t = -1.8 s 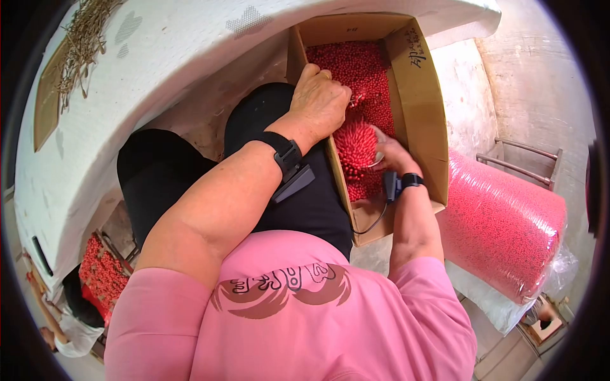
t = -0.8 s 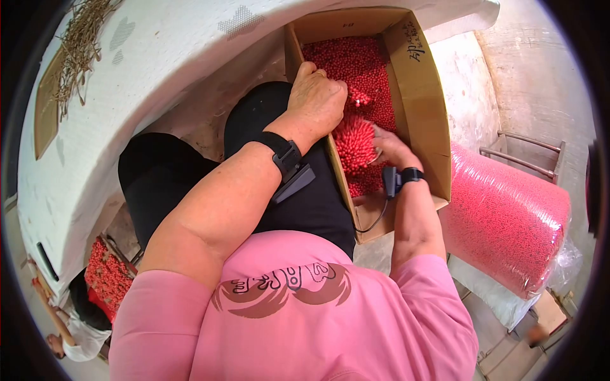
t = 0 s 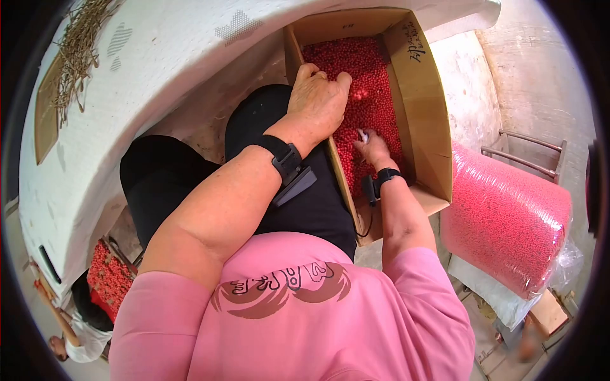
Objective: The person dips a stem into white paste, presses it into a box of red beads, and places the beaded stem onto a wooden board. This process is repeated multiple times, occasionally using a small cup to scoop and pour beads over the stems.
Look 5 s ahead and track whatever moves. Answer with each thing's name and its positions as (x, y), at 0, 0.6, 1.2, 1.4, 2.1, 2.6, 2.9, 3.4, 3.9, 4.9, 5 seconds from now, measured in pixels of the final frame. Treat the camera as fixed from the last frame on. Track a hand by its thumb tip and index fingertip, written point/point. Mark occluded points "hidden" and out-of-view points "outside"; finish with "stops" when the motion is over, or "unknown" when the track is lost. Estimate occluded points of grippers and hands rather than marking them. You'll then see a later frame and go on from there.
small white cup: (362, 139) (397, 108) (361, 143) (371, 134) (361, 146) (392, 108) (370, 125) (375, 128) (375, 110) (433, 95) (439, 92)
stem with red beads: (357, 93) (354, 105) (350, 106) (350, 106) (356, 92) (353, 102) (355, 102) (352, 102) (355, 95) (370, 96) (371, 97)
left hand: (335, 97)/(338, 92) (338, 101)/(338, 100) (335, 96)/(336, 98) (334, 94)/(336, 96) (339, 99)/(336, 99) (333, 100)/(335, 101) (339, 94)/(340, 94) (340, 96)/(340, 93) (338, 96)/(338, 96) (350, 95)/(352, 91) (353, 95)/(356, 92)
right hand: (354, 141)/(367, 130) (405, 105)/(413, 87) (353, 142)/(356, 134) (381, 128)/(376, 117) (353, 144)/(359, 138) (400, 106)/(406, 89) (362, 123)/(377, 112) (387, 121)/(383, 111) (368, 108)/(384, 94) (453, 94)/(453, 80) (456, 91)/(459, 78)

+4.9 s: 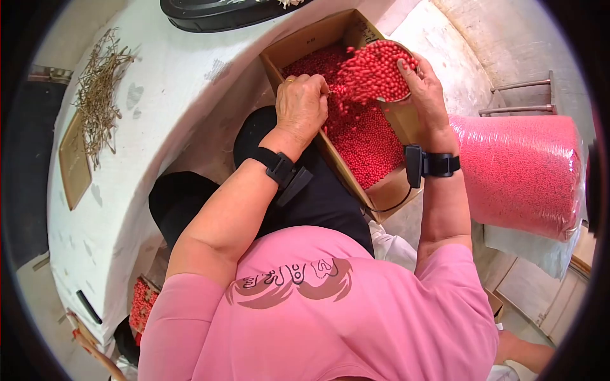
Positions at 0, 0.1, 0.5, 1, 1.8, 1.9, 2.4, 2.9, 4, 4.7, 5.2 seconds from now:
small white cup: (389, 70) (393, 66) (407, 87) (366, 139) (393, 98) (395, 84) (380, 134) hidden hidden hidden hidden
stem with red beads: (338, 90) (338, 91) (351, 96) (343, 79) (344, 89) (347, 88) (350, 88) (374, 90) (193, 360) (195, 344) (176, 351)
left hand: (322, 95)/(323, 92) (324, 94)/(325, 91) (338, 91)/(337, 88) (324, 92)/(323, 92) (323, 97)/(319, 93) (328, 97)/(325, 93) (334, 97)/(332, 93) (340, 89)/(346, 89) (202, 364)/(201, 364) (206, 348)/(205, 349) (185, 355)/(184, 356)
right hand: (403, 63)/(402, 52) (403, 59)/(406, 48) (404, 86)/(422, 67) (363, 140)/(376, 125) (405, 94)/(401, 81) (400, 83)/(409, 66) (378, 132)/(393, 119) (388, 144)/(388, 133) (203, 163)/(192, 162) (187, 185)/(177, 185) (147, 191)/(124, 193)

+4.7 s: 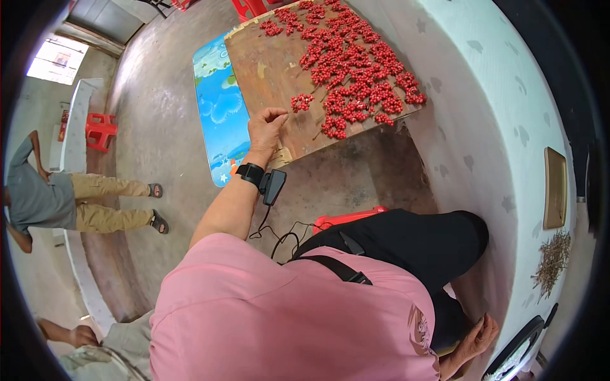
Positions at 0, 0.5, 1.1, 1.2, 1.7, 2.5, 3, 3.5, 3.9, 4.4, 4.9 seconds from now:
stem with red beads: (300, 103) (288, 49) (299, 42) (300, 43) (302, 43) hidden hidden hidden hidden hidden hidden
bare brown branched stem: hidden hidden hidden hidden hidden hidden hidden (542, 288) (531, 311) (527, 318) outside
left hand: (285, 115)/(284, 113) (274, 59)/(273, 55) (288, 49)/(287, 47) (288, 49)/(288, 47) (291, 50)/(291, 47) (299, 58)/(296, 49) (537, 285)/(541, 283) (535, 284)/(540, 283) (525, 306)/(529, 304) (533, 305)/(538, 300) (532, 304)/(537, 300)
right hand: (483, 322)/(488, 315) (504, 302)/(518, 290) (503, 299)/(517, 286) (503, 298)/(517, 286) (502, 297)/(518, 286) (500, 304)/(520, 291) (513, 307)/(529, 299) (526, 293)/(531, 291) (516, 318)/(520, 314) (514, 329)/(518, 328) outside

